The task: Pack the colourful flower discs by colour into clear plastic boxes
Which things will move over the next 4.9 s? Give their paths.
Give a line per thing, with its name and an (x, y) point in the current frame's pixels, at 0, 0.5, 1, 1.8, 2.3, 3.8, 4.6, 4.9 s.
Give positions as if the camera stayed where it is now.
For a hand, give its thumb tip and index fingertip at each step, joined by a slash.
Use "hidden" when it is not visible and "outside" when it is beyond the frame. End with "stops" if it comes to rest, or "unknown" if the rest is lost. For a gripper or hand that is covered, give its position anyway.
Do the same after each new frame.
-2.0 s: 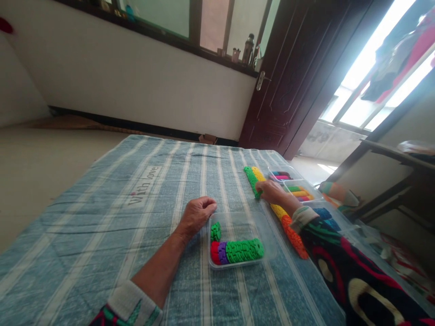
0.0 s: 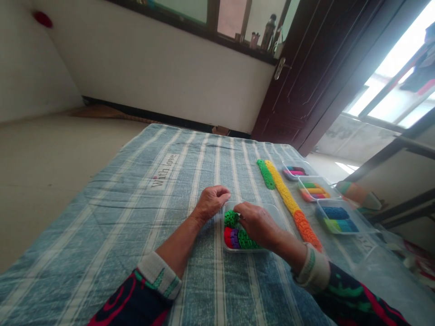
small bunch of green flower discs: (271, 185) (271, 185) (271, 185) (271, 185) (271, 185) (253, 209) (238, 218) (239, 216)
left hand: (231, 196)/(231, 198) (225, 219)/(232, 210) (223, 221)/(229, 218) (235, 222)/(241, 218) (237, 221)/(238, 219) (235, 223)/(236, 221) stops
right hand: (243, 218)/(237, 218) (240, 216)/(236, 218) (240, 218)/(236, 219) (239, 216)/(233, 214) (253, 201)/(249, 201) (258, 210)/(256, 212) (246, 219)/(237, 218) (247, 220)/(242, 218)

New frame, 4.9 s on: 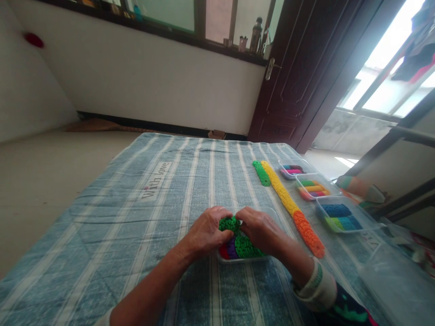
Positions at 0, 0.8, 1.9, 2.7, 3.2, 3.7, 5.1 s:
small bunch of green flower discs: (265, 182) (265, 182) (265, 182) (264, 179) (260, 187) (238, 224) (242, 223)
left hand: (231, 234)/(235, 228) (231, 231)/(235, 227) (231, 231)/(235, 220) stops
right hand: (244, 226)/(238, 224) (244, 226)/(239, 226) (272, 179)/(268, 176) (267, 182)/(265, 177) (260, 188)/(264, 186) (248, 222)/(243, 229) (246, 225)/(243, 227)

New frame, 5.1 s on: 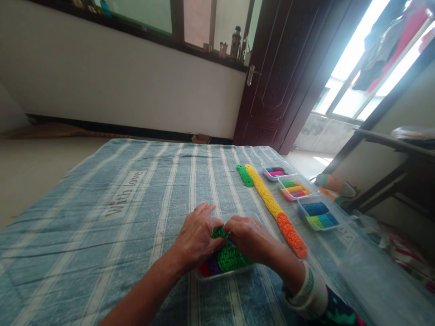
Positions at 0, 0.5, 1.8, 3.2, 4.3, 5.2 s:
small bunch of green flower discs: (249, 184) (248, 183) (230, 238) (231, 231) hidden hidden
small bunch of green flower discs: hidden hidden (246, 180) (246, 180) (244, 178) (241, 213)
left hand: (218, 242)/(222, 231) (218, 244)/(221, 232) (222, 244)/(224, 232) (230, 241)/(231, 228) (227, 241)/(228, 234) (227, 239)/(228, 232)
right hand: (230, 237)/(227, 239) (249, 183)/(247, 177) (241, 232)/(233, 241) (237, 230)/(234, 234) (246, 181)/(246, 177) (248, 213)/(247, 209)

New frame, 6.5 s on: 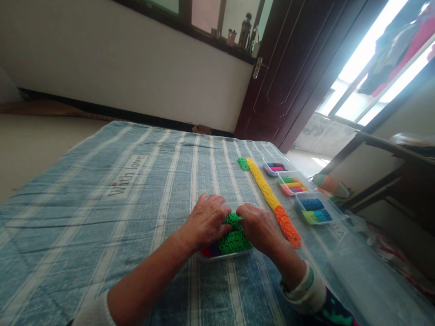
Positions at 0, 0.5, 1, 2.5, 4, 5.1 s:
small bunch of green flower discs: (245, 167) (245, 167) (245, 167) (242, 166) (238, 217) hidden
left hand: (228, 227)/(227, 220) (233, 225)/(231, 216) (230, 223)/(231, 218) (229, 225)/(230, 223) (233, 225)/(232, 219) (237, 225)/(235, 221)
right hand: (245, 219)/(240, 221) (240, 217)/(236, 219) (238, 216)/(236, 221) (246, 170)/(243, 163) (246, 217)/(241, 218) (250, 174)/(249, 176)

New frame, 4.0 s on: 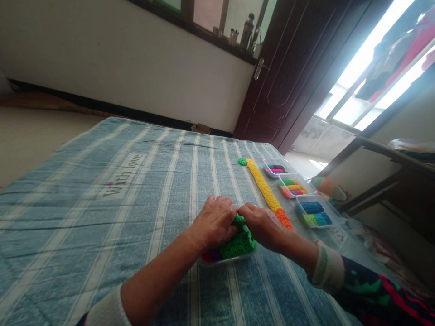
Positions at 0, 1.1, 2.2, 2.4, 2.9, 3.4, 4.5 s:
small bunch of green flower discs: (243, 162) (243, 162) hidden hidden (246, 178) (243, 218) (245, 220)
right hand: (247, 219)/(242, 221) (252, 176)/(251, 178) (236, 163)/(233, 164) (236, 170)/(232, 168) (250, 181)/(239, 179) (251, 220)/(243, 216) (251, 224)/(246, 219)

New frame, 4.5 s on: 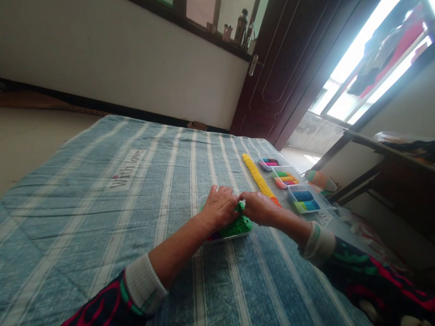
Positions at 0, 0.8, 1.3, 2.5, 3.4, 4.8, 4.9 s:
left hand: (237, 212)/(237, 206) (216, 209)/(220, 206) (214, 212)/(218, 206) (207, 217)/(210, 206) (206, 215)/(206, 209) (208, 210)/(195, 197) (208, 211)/(199, 205)
right hand: (245, 210)/(242, 206) (255, 198)/(250, 197) (253, 205)/(250, 204) stops

